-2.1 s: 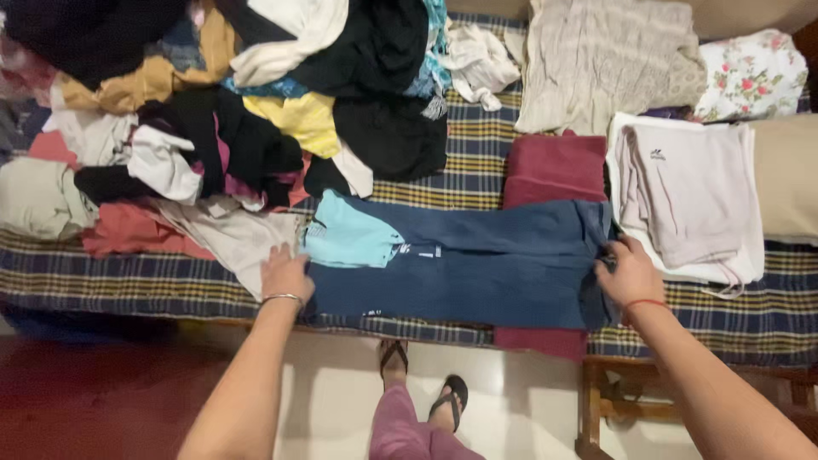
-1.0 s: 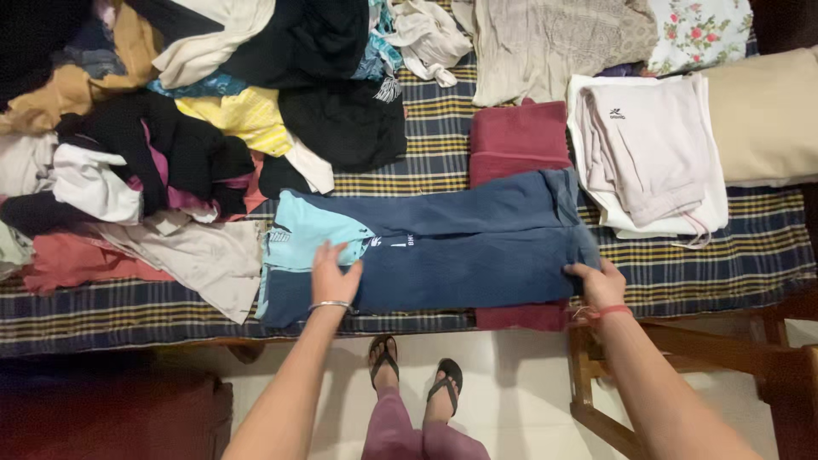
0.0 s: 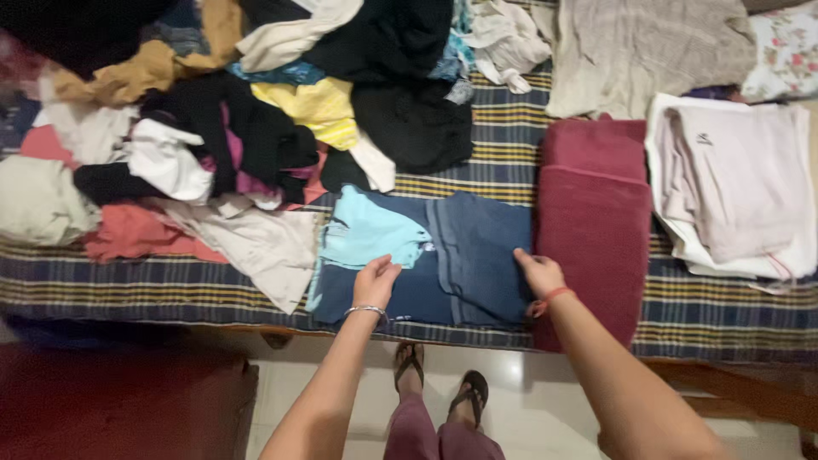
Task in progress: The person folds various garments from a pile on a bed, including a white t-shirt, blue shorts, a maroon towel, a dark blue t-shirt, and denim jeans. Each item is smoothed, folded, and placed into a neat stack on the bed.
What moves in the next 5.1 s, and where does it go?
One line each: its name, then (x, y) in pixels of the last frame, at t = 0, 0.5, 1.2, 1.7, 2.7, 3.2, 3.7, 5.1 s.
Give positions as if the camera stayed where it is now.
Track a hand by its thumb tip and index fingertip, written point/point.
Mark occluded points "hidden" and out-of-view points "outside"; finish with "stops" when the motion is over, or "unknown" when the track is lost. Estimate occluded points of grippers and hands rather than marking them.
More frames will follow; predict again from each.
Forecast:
dark blue t-shirt with light blue sleeves: (428, 258) (384, 252) (375, 266) (394, 259) (481, 260) stops
left hand: (399, 264)/(389, 255) (316, 249)/(335, 257) (341, 215)/(336, 216) (354, 229)/(339, 230) (428, 189)/(404, 141) unknown
right hand: (517, 251)/(529, 258) (346, 300)/(348, 244) (412, 231)/(419, 237) (425, 246)/(436, 236) (547, 223)/(600, 176) unknown

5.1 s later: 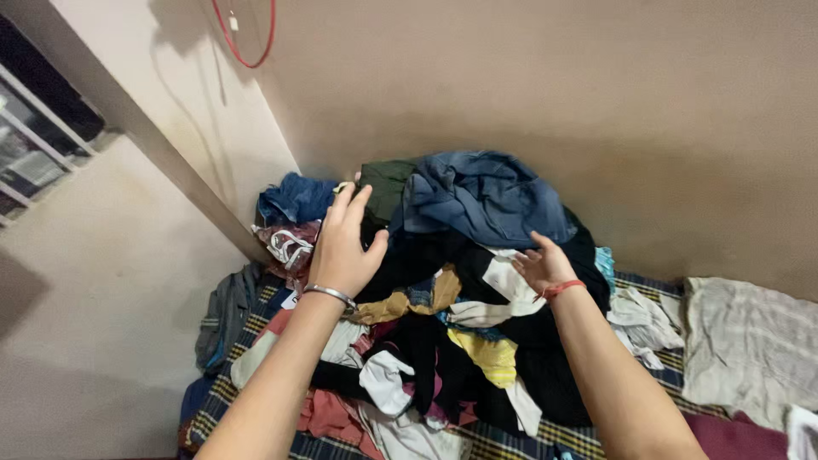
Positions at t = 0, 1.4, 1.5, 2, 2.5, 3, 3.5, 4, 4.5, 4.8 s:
blue denim jeans: (483, 198) (245, 249) (205, 272) (129, 431) outside outside outside outside hidden hidden
left hand: (384, 233)/(366, 185) outside outside unknown
right hand: (533, 228)/(521, 248) outside outside outside unknown

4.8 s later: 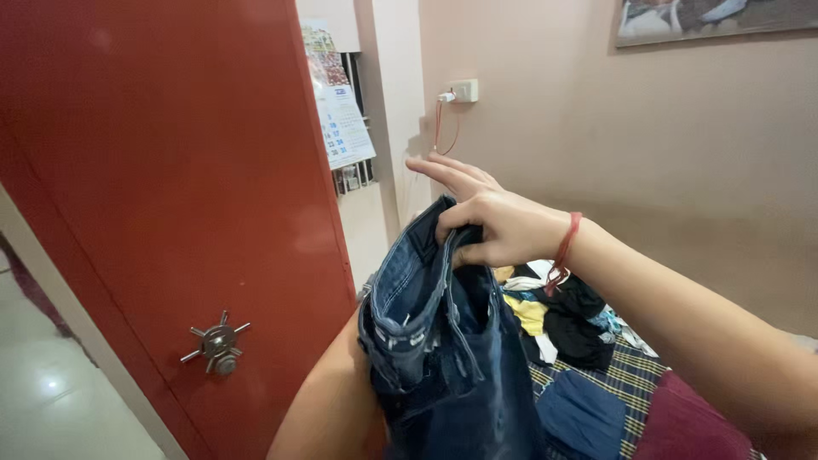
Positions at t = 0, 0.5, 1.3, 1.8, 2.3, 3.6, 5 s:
blue denim jeans: (454, 364) (470, 368) (462, 371) (465, 375) (505, 370) (411, 345) (484, 331)
left hand: (350, 202)/(374, 200) (429, 216)/(436, 220) (411, 243)/(424, 233) (417, 247)/(427, 232) (426, 263)/(420, 242) (382, 223)/(390, 206) (371, 207)/(367, 204)
right hand: (458, 267)/(446, 247) (479, 252)/(484, 230) (480, 230)/(475, 207) (484, 243)/(483, 219) (490, 228)/(489, 201) (432, 301)/(440, 287) (708, 442)/(671, 401)

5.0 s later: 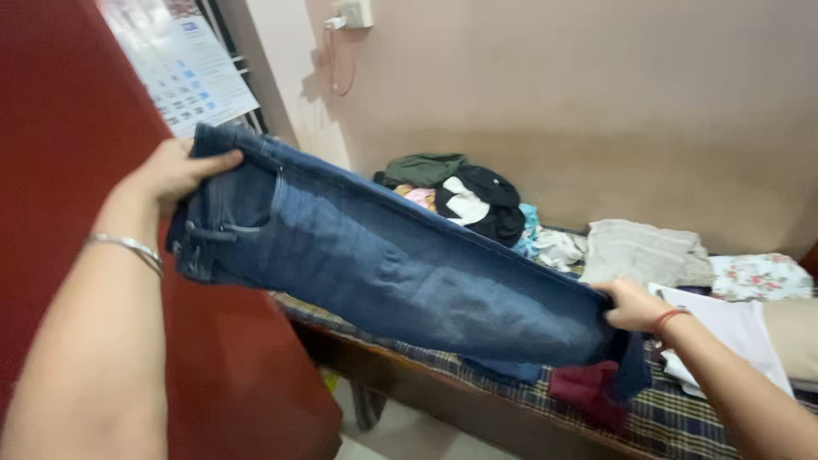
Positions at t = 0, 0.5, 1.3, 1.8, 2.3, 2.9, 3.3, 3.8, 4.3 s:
blue denim jeans: (409, 271) (437, 243) (430, 210) (427, 236) (415, 235) (423, 248) (425, 229) (440, 233) (453, 243)
left hand: (243, 161)/(239, 158) (303, 154)/(300, 158) (339, 153)/(338, 159) (346, 190)/(341, 193) (350, 203)/(337, 201) (435, 211)/(441, 198) (494, 241)/(510, 233) (492, 237)/(499, 237) (512, 234)/(517, 216)
right hand: (613, 315)/(583, 288) (628, 264)/(614, 252) (582, 242)/(578, 238) (544, 260)/(554, 263) (520, 247)/(530, 248) (501, 239)/(511, 244) (500, 241)/(504, 240) (542, 255)/(541, 255) (564, 259)/(557, 256)

